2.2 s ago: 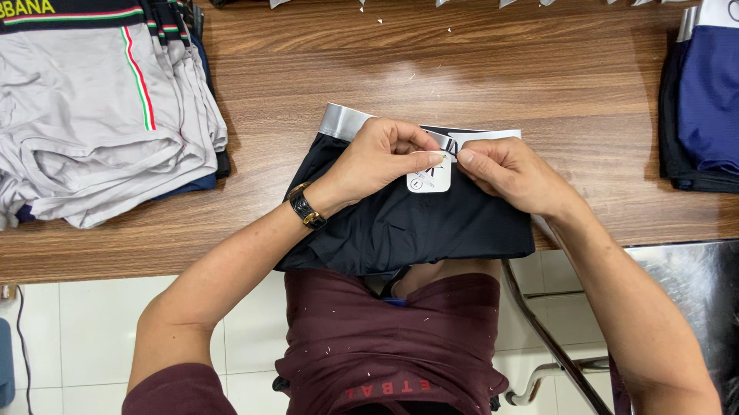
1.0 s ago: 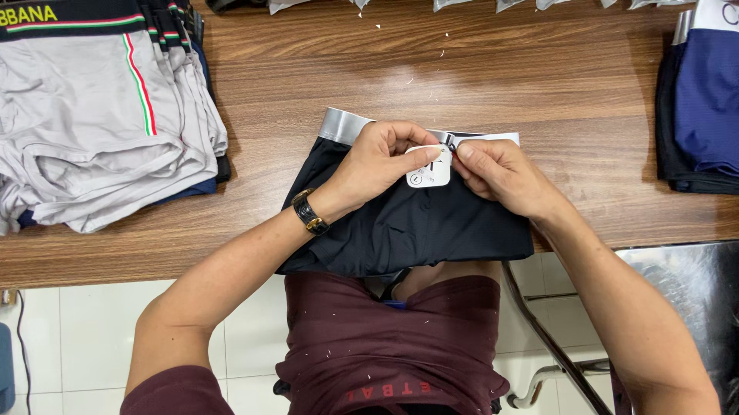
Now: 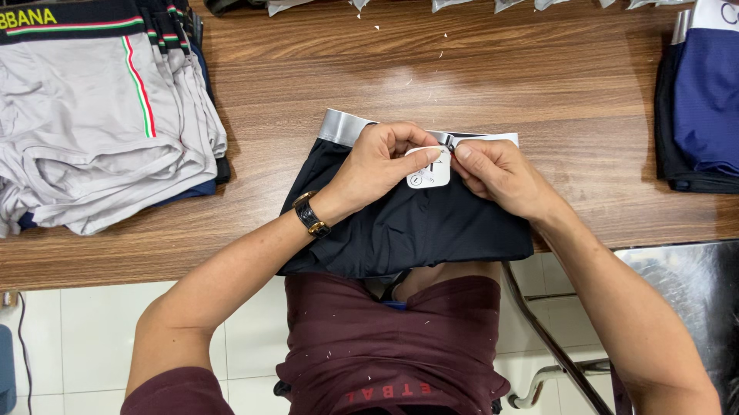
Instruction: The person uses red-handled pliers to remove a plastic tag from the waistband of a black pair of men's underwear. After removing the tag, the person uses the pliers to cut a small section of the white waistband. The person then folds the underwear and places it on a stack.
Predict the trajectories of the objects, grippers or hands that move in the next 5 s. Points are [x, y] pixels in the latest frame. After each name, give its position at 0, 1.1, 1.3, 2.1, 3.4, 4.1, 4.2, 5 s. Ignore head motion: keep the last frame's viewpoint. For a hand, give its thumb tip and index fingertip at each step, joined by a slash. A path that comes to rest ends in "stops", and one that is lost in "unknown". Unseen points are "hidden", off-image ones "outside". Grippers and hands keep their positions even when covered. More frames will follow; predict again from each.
black boxer briefs with white waistband: [410, 205] [408, 205] [408, 205] [413, 205] [416, 204] [448, 183] [444, 177] [352, 205]
red-handled snips: hidden hidden hidden hidden [553, 103] [599, 113] stops
left hand: [435, 154]/[439, 149] [435, 165]/[437, 161] [435, 163]/[438, 160] [435, 166]/[438, 162] [389, 89]/[381, 101] [270, 107]/[267, 110] [251, 119]/[248, 115] [241, 132]/[238, 99]
right hand: [462, 147]/[466, 180] [461, 159]/[471, 187] [460, 158]/[469, 186] [460, 162]/[475, 187] [535, 102]/[554, 105] [610, 84]/[610, 85] [630, 93]/[631, 88] [418, 159]/[478, 87]

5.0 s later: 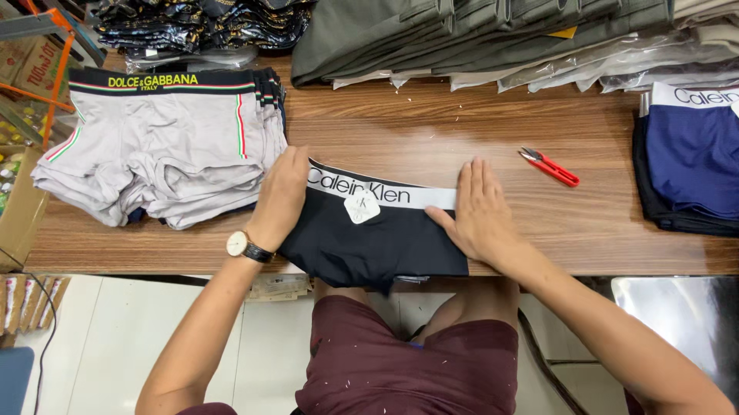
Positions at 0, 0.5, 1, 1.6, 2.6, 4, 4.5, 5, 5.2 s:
black boxer briefs with white waistband: [379, 231] [378, 232] [363, 244] [324, 255] [311, 272] [416, 212] stops
red-handled snips: [551, 168] [551, 168] [551, 168] [551, 168] [551, 168] [569, 133] [562, 108] stops
black and grey feather duster: hidden hidden hidden hidden outside outside outside [719, 280] [458, 214]
left hand: [308, 169]/[311, 147] [347, 227]/[348, 185] [335, 242]/[344, 200] [321, 247]/[337, 209] [319, 242]/[299, 204] [377, 221]/[379, 192] [378, 231]/[375, 183] [411, 223]/[413, 181] [412, 222]/[409, 185]
right hand: [431, 200]/[473, 154] [399, 116]/[399, 88] [383, 107]/[378, 82] [394, 132]/[384, 106] [391, 292]/[374, 268] [517, 181]/[520, 158] unknown

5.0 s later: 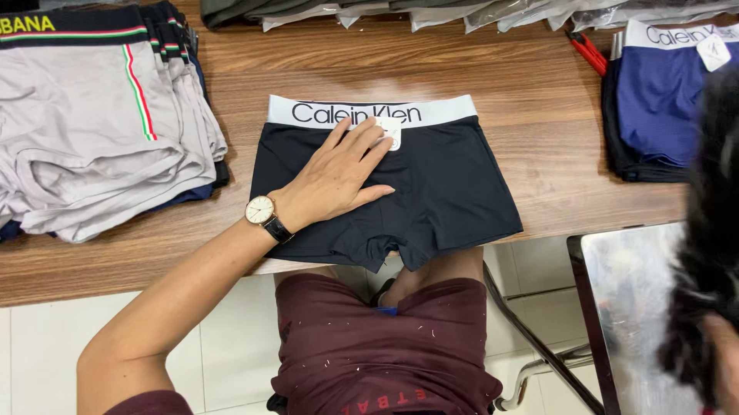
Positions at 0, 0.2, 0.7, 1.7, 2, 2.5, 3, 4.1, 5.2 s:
black boxer briefs with white waistband: [385, 182] [385, 182] [385, 182] [389, 185] [399, 191] [428, 195] [417, 195] [412, 191] [412, 191]
red-handled snips: [589, 52] [589, 52] [589, 52] [589, 52] [589, 52] [589, 52] [561, 83] [434, 138] [441, 139]
black and grey feather duster: [709, 231] [440, 177] [376, 79] [661, 173] [711, 268] hidden hidden [666, 266] [666, 266]
left hand: [388, 195]/[386, 142] [390, 194]/[382, 148] [402, 203]/[401, 147] [298, 125]/[283, 123] [348, 147]/[344, 132] [390, 176]/[389, 152] [384, 163]/[384, 150] [391, 175]/[395, 171] [396, 182]/[400, 177]
right hand: [639, 311]/[681, 272] [533, 251]/[538, 200] [442, 179]/[425, 129] [654, 257]/[675, 229] [682, 312]/[709, 292] [611, 134]/[633, 95] [579, 99]/[591, 96] [416, 157]/[414, 159] [426, 154]/[425, 162]

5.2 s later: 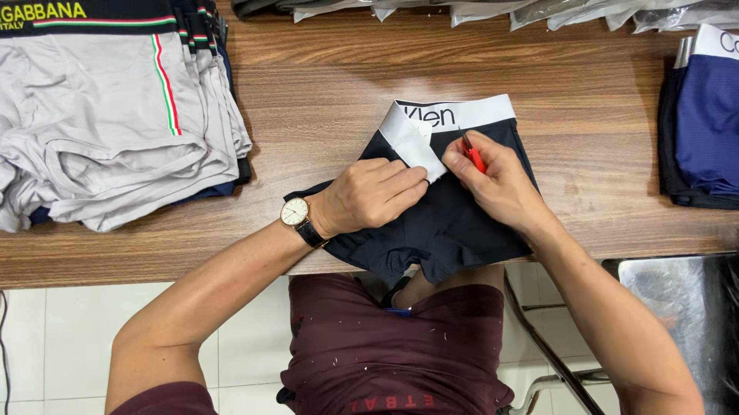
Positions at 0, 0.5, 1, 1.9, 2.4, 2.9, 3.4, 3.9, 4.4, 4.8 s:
red-handled snips: [475, 156] [458, 205] [454, 196] [456, 195] [457, 194] [456, 193] [455, 191] [455, 193] [462, 185] [458, 197]
right hand: [451, 156]/[449, 163] [456, 214]/[463, 196] [449, 205]/[452, 199] [450, 205]/[459, 194] [448, 205]/[456, 194] [448, 204]/[455, 194] [447, 203]/[454, 193] [444, 202]/[452, 194] [456, 195]/[463, 187] [445, 215]/[458, 198]

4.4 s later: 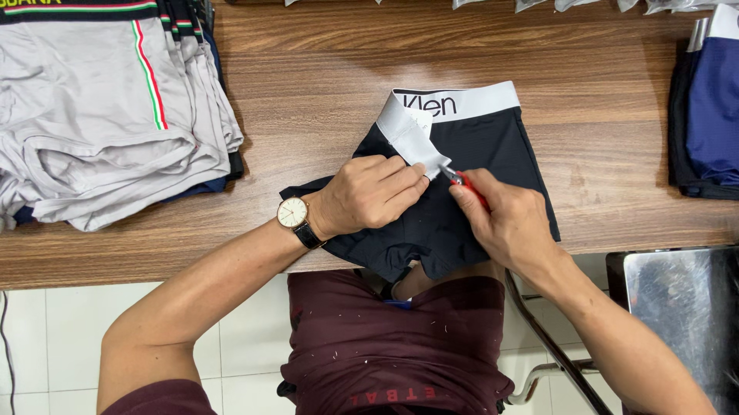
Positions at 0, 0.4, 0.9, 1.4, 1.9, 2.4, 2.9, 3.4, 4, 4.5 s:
black boxer briefs with white waistband: [436, 187] [438, 188] [439, 191] [439, 187] [438, 190] [440, 186] [436, 191] [450, 185] [452, 187] [440, 199]
red-handled snips: [464, 184] [458, 200] [457, 198] [457, 199] [465, 194] [462, 189] [528, 173] [479, 178] [473, 182] [519, 171]
left hand: [418, 182]/[420, 177] [419, 190]/[424, 183] [418, 190]/[422, 182] [423, 192]/[416, 189] [419, 184]/[417, 179] [425, 184]/[421, 181] [429, 214]/[422, 216] [430, 223]/[410, 224] [437, 236]/[422, 229] [447, 179]/[450, 156]
right hand: [458, 188]/[466, 180] [447, 210]/[460, 192] [446, 206]/[455, 192] [446, 206]/[458, 193] [450, 202]/[464, 187] [448, 193]/[460, 180] [531, 156]/[500, 178] [460, 185]/[456, 196] [450, 194]/[454, 191] [485, 180]/[487, 177]

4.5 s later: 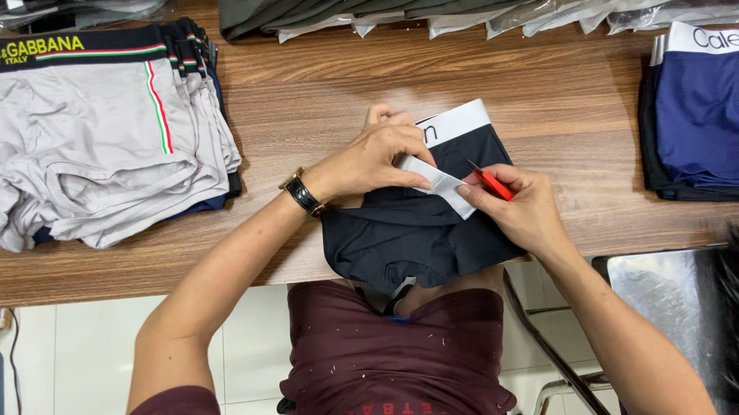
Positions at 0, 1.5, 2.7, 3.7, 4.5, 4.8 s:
red-handled snips: [492, 181] [460, 182] [458, 182] [456, 177] stops
left hand: [426, 190]/[428, 170] [425, 181]/[430, 174] [424, 183]/[427, 177] [425, 181]/[426, 175] [420, 169]/[425, 174] [421, 171]/[423, 179]
right hand: [462, 191]/[464, 188] [453, 190]/[452, 170] [451, 189]/[447, 174] [449, 184]/[451, 166] [445, 189]/[452, 167] [444, 189]/[454, 167]

